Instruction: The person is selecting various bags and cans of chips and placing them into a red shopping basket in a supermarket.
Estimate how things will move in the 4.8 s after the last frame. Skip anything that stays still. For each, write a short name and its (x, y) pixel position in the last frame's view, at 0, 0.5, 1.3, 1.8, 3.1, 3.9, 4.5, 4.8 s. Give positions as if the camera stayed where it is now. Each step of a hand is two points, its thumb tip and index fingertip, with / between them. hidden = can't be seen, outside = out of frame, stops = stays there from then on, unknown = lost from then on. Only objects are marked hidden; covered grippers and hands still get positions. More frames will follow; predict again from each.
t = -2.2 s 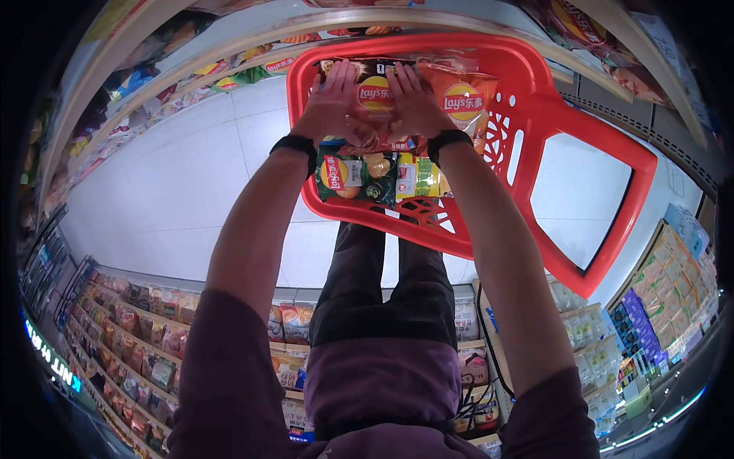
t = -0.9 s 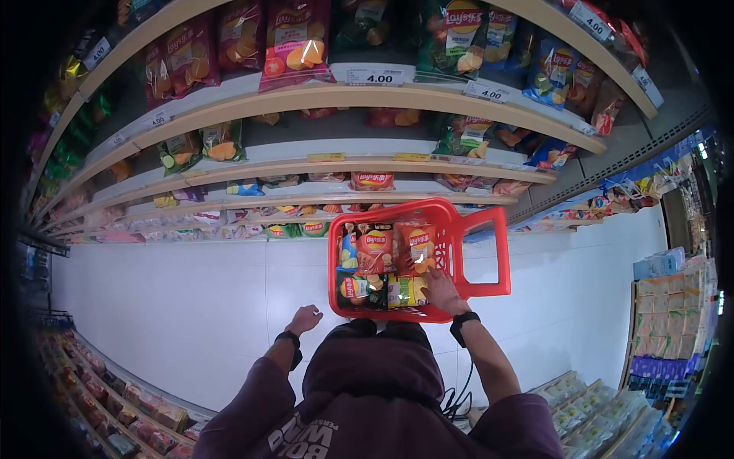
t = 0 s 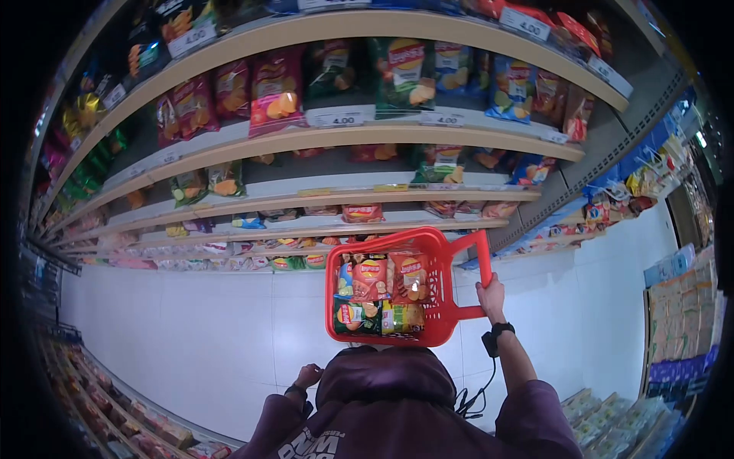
red shopping basket: (392, 287) (398, 286) (417, 288) (415, 287) (406, 290) (426, 287) (437, 295) (437, 295)
left hand: (325, 371)/(319, 370) (372, 343)/(365, 341) (376, 360)/(368, 363) (382, 361)/(375, 361) (355, 365)/(348, 365) (392, 344)/(384, 345) (406, 350)/(397, 352) (407, 333)/(399, 334)
right hand: (480, 285)/(490, 278) (477, 284)/(484, 278) (499, 275)/(499, 272) (498, 277)/(496, 272) (495, 285)/(500, 283) (512, 281)/(511, 280) (526, 272)/(523, 266) (511, 236)/(509, 231)

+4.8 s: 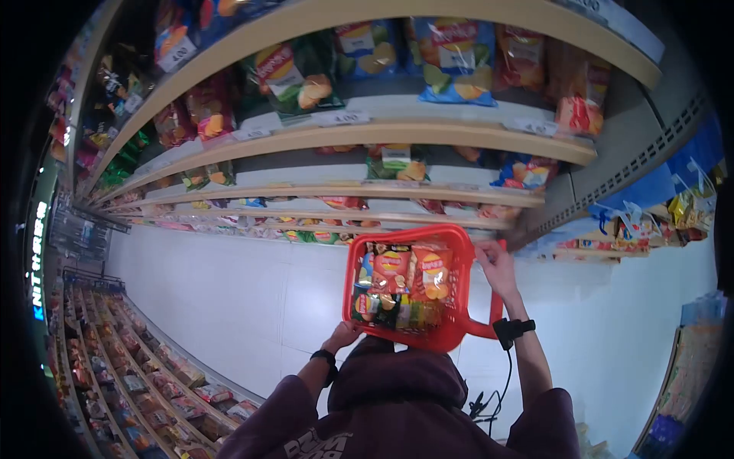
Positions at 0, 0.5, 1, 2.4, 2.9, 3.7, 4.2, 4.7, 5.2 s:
maroon Lay's chip bag: (432, 207) (423, 207) (413, 208) (368, 264) (351, 257) (332, 252) (325, 260) (316, 245) (336, 235)
left hand: (363, 327)/(359, 326) (320, 338)/(315, 338) (306, 334)/(304, 333) (364, 284)/(361, 259) (337, 299)/(338, 265) (308, 293)/(314, 260) (295, 266)/(315, 260) (310, 273)/(290, 247) (299, 272)/(288, 247)
right hand: (477, 254)/(480, 246) (429, 199)/(444, 193) (423, 214)/(423, 215) (389, 269)/(398, 246) (357, 264)/(362, 245) (349, 238)/(346, 243) (330, 260)/(347, 240) (318, 281)/(330, 251) (337, 274)/(345, 251)

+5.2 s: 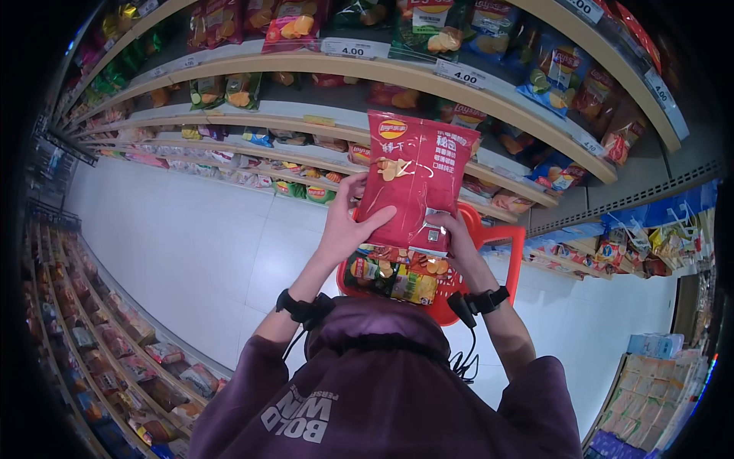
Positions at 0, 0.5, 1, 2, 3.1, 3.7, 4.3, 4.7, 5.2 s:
maroon Lay's chip bag: (415, 181) (398, 188) (394, 205) (397, 216) (402, 215) (401, 195) (389, 203) (383, 213) (430, 283)
left hand: (389, 208)/(372, 179) (396, 212)/(386, 186) (340, 134)/(360, 151) (348, 139)/(365, 158) (394, 207)/(394, 197) (380, 210)/(385, 209) (387, 213)/(381, 203) (387, 230)/(384, 217) (307, 316)/(300, 310)
right hand: (425, 219)/(423, 199) (405, 223)/(422, 180) (408, 241)/(417, 202) (412, 255)/(418, 215) (433, 195)/(429, 188) (392, 225)/(414, 199) (430, 213)/(417, 209) (420, 229)/(413, 224) (443, 278)/(449, 274)

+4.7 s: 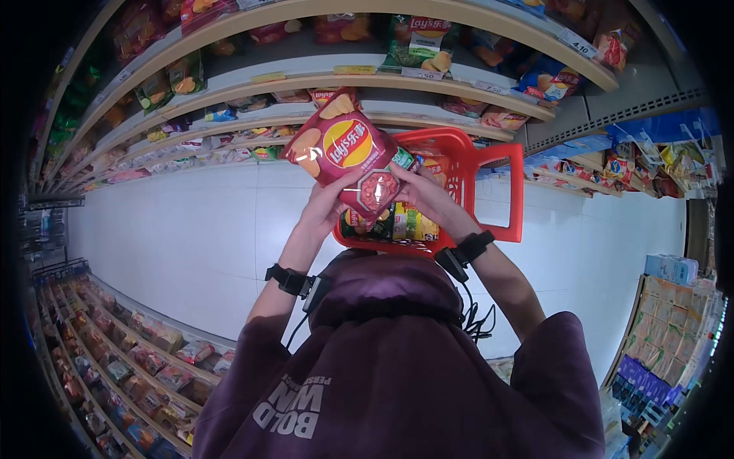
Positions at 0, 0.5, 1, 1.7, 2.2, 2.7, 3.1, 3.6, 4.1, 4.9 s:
maroon Lay's chip bag: (352, 155) (429, 218) (373, 225) stops
left hand: (357, 172)/(353, 159) (310, 279)/(302, 273) (333, 253)/(326, 238) (362, 236)/(361, 198) (362, 235)/(363, 195) (362, 237)/(362, 201) (374, 230)/(369, 196) (407, 208)/(406, 203) (504, 114)/(496, 109) (505, 109)/(500, 103)
right hand: (395, 163)/(389, 159) (441, 212)/(448, 206) (382, 219)/(386, 211) (362, 229)/(361, 202) (374, 230)/(373, 202) (379, 236)/(374, 204) (381, 226)/(381, 206) (434, 239)/(434, 231) (435, 245)/(436, 236) (436, 244)/(435, 240)

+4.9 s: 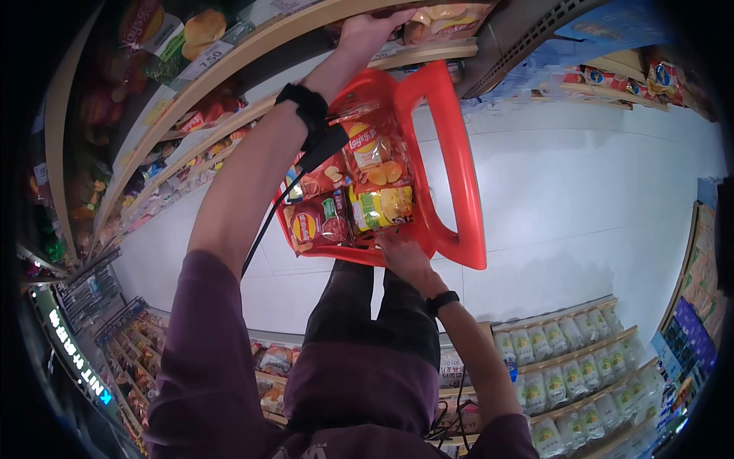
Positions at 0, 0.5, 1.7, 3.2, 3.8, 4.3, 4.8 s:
peach Lay's chip bag: (443, 23) (444, 32) (211, 200) (41, 248) (55, 247) (69, 243) (79, 242)
left hand: (414, 8)/(407, 2) (395, 47)/(396, 43) (126, 238)/(136, 234) (75, 316)/(76, 302) (79, 310)/(79, 292) (96, 319)/(93, 271) (98, 319)/(95, 278)
right hand: (385, 249)/(383, 243) (386, 251)/(381, 239) (206, 233)/(199, 225) unknown

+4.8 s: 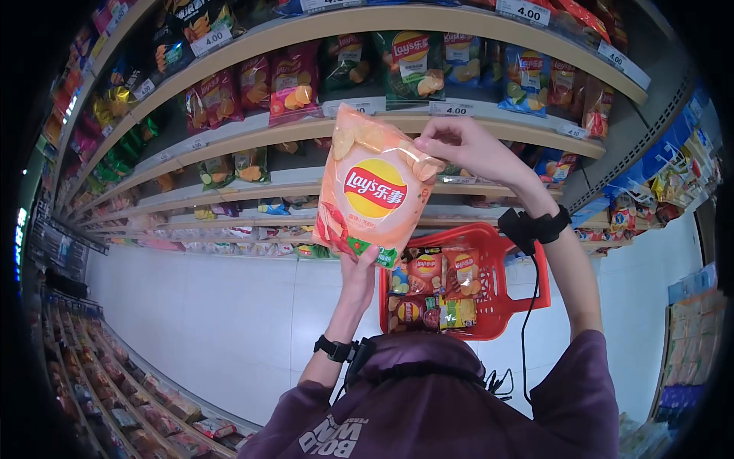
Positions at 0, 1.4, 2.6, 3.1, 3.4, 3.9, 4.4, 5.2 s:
peach Lay's chip bag: (374, 189) (408, 231) (477, 304) (461, 294) (452, 308) (456, 301) stops
left hand: (376, 246)/(367, 222) (386, 270)/(383, 244) (344, 351)/(338, 356) (366, 343)/(360, 345) (437, 292)/(432, 290) (449, 297)/(438, 284) (442, 296)/(444, 279) (446, 319)/(455, 290)
right hand: (421, 144)/(427, 153) (424, 218)/(412, 216) (473, 306)/(497, 299) (463, 294)/(473, 288) (457, 317)/(467, 311) (453, 312)/(454, 286) (457, 307)/(465, 287) (462, 313)/(458, 292)

